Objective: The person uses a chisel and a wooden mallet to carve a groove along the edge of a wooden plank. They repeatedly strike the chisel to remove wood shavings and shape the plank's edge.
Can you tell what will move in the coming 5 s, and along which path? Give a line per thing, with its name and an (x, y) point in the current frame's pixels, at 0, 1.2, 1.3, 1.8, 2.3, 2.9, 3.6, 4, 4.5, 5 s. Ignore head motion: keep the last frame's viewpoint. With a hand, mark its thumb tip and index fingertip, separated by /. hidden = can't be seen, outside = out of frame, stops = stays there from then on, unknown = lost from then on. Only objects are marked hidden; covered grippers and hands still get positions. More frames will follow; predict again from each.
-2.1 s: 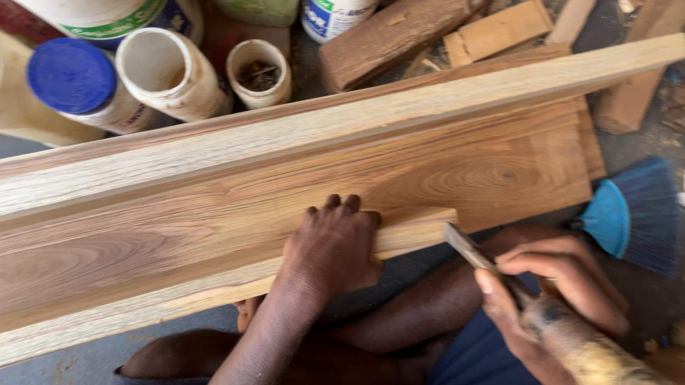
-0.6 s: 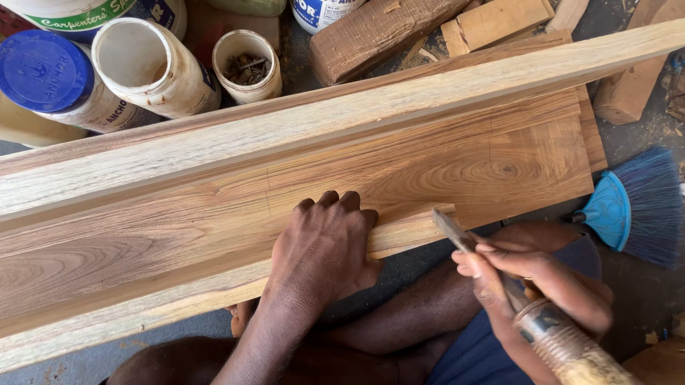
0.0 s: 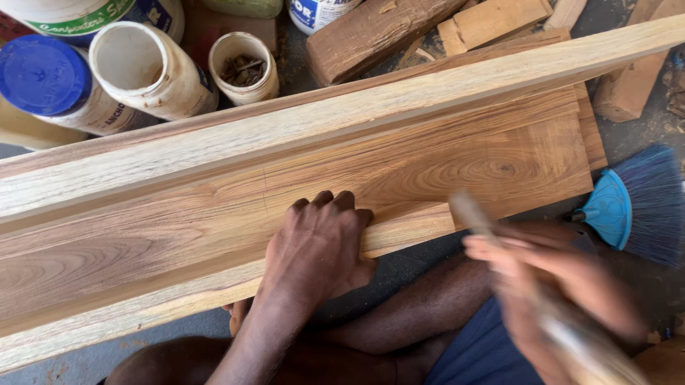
wooden-handled chisel: (557, 323) (537, 335) (551, 333) (580, 357) (529, 319) (596, 333) (570, 346) (582, 363) (567, 350) (539, 309)
right hand: (517, 244)/(477, 246) (486, 284)/(493, 274) (491, 282)/(499, 252) (522, 271)/(512, 248) (476, 270)/(471, 244) (490, 252)/(497, 228) (519, 246)/(490, 235) (539, 264)/(503, 247) (501, 273)/(492, 252) (475, 265)/(467, 234)

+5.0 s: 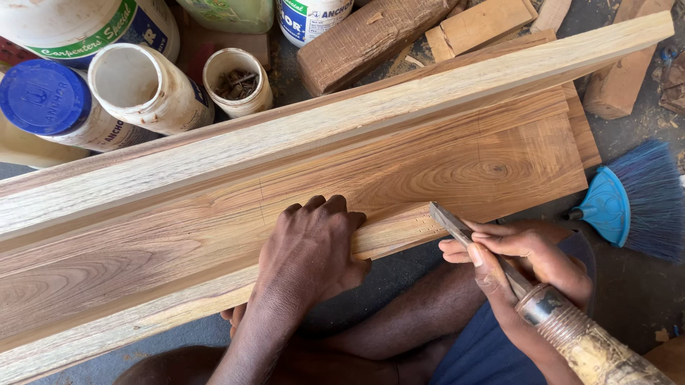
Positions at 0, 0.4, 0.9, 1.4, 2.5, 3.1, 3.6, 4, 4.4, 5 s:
wooden-handled chisel: (536, 304) (528, 299) (543, 329) (515, 316) (529, 334) (573, 352) (511, 312) (506, 309) (514, 300) (532, 320)
right hand: (472, 262)/(462, 231) (465, 262)/(464, 225) (482, 257)/(470, 242) (470, 251)/(440, 238) (473, 284)/(475, 259) (519, 258)/(483, 233) (463, 264)/(457, 246) (452, 267)/(453, 257) (465, 261)/(463, 240) (489, 268)/(468, 238)

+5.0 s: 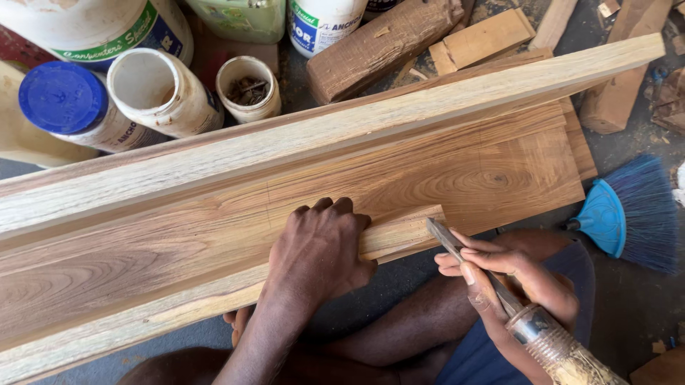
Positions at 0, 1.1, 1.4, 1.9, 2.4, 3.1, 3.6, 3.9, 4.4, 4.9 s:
wooden-handled chisel: (528, 323) (536, 315) (559, 342) (519, 341) (522, 337) (498, 322) (533, 343) (510, 316) (505, 318) (525, 343)
left hand: (361, 262)/(355, 238) (363, 261)/(355, 237) (359, 263)/(351, 239) (339, 272)/(343, 235) (343, 270)/(340, 245) (344, 268)/(343, 242) (343, 273)/(343, 244) (345, 276)/(343, 244) (342, 271)/(342, 242) (339, 269)/(344, 240)
right hand: (486, 273)/(466, 244) (480, 269)/(479, 245) (497, 258)/(467, 234) (469, 300)/(464, 269) (470, 296)/(466, 273) (438, 273)/(436, 250) (471, 260)/(470, 237) (460, 278)/(455, 245) (452, 270)/(450, 251) (487, 313)/(467, 262)

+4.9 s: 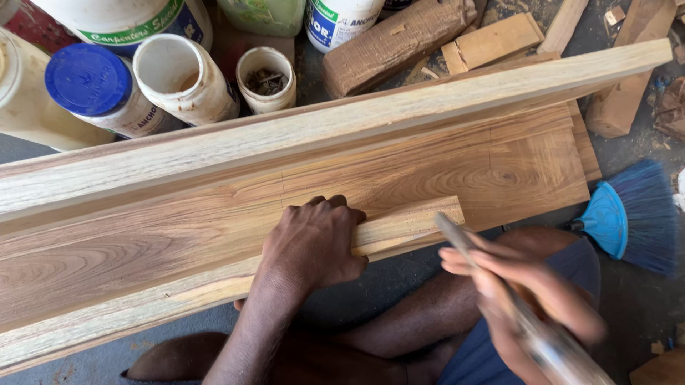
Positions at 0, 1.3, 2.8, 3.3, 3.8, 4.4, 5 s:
wooden-handled chisel: (538, 335) (523, 313) (527, 302) (556, 331) (522, 312) (555, 323) (545, 320)
right hand: (500, 306)/(482, 256) (469, 273)/(467, 252) (468, 245)/(469, 227) (489, 262)/(489, 238) (465, 270)/(461, 250) (490, 256)/(473, 233) (492, 275)/(489, 251)

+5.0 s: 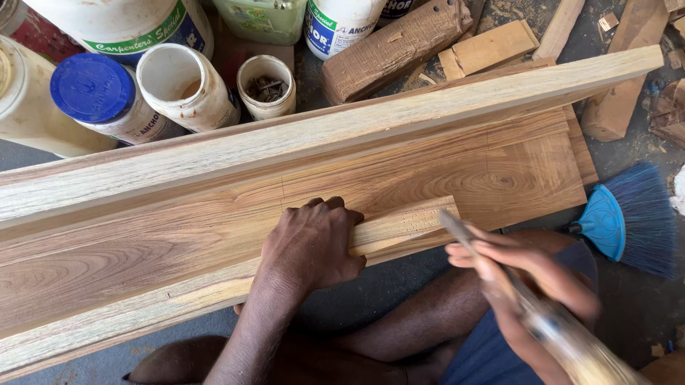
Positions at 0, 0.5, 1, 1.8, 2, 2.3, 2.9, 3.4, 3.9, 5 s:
wooden-handled chisel: (541, 318) (578, 330) (525, 292) (526, 334) (530, 337) (566, 362) (591, 346) (561, 336) (563, 336) (547, 318)
shorter pale-edged wooden plank: (227, 282) (227, 284) (227, 283) (216, 288) (222, 284) (252, 289) (272, 291) (275, 287) (271, 288) (268, 285)
left hand: (353, 265)/(355, 232) (352, 265)/(356, 233) (353, 266)/(352, 238) (415, 239)/(382, 218) (440, 229)/(404, 204) (454, 240)/(439, 183) (396, 270)/(379, 244) (392, 271)/(379, 247) (391, 274)/(377, 247) (388, 276)/(372, 249)
right hand: (488, 274)/(486, 251) (519, 259)/(519, 235) (469, 248)/(464, 226) (500, 283)/(500, 269) (511, 286)/(513, 270) (543, 302)/(550, 283) (520, 284)/(526, 280) (510, 282)/(506, 271) (506, 274)/(507, 255) (496, 269)/(500, 249)

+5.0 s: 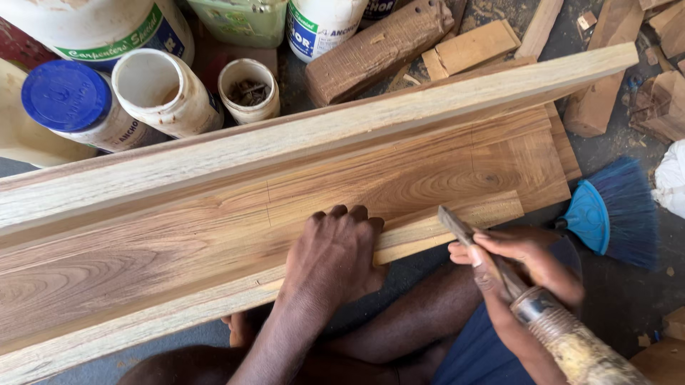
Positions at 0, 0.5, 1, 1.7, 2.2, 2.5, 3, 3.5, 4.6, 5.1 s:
wooden-handled chisel: (530, 305) (568, 347) (531, 330) (558, 342) (537, 312) (527, 309) (557, 308) (537, 308) (548, 313) (550, 307)
left hand: (376, 271)/(360, 245) (376, 269)/(362, 239) (375, 267)/(361, 242) (373, 265)/(361, 230) (373, 267)/(359, 232) (374, 266)/(361, 232) (371, 271)/(359, 232) (376, 266)/(362, 236) (372, 263)/(356, 231) (372, 262)/(362, 231)
right hand: (479, 258)/(483, 239) (512, 268)/(496, 247) (478, 275)/(484, 252) (495, 275)/(500, 253) (482, 275)/(483, 249) (484, 273)/(478, 246) (495, 260)/(502, 233) (486, 251)/(492, 227) (493, 277)/(491, 241) (494, 262)/(493, 233)

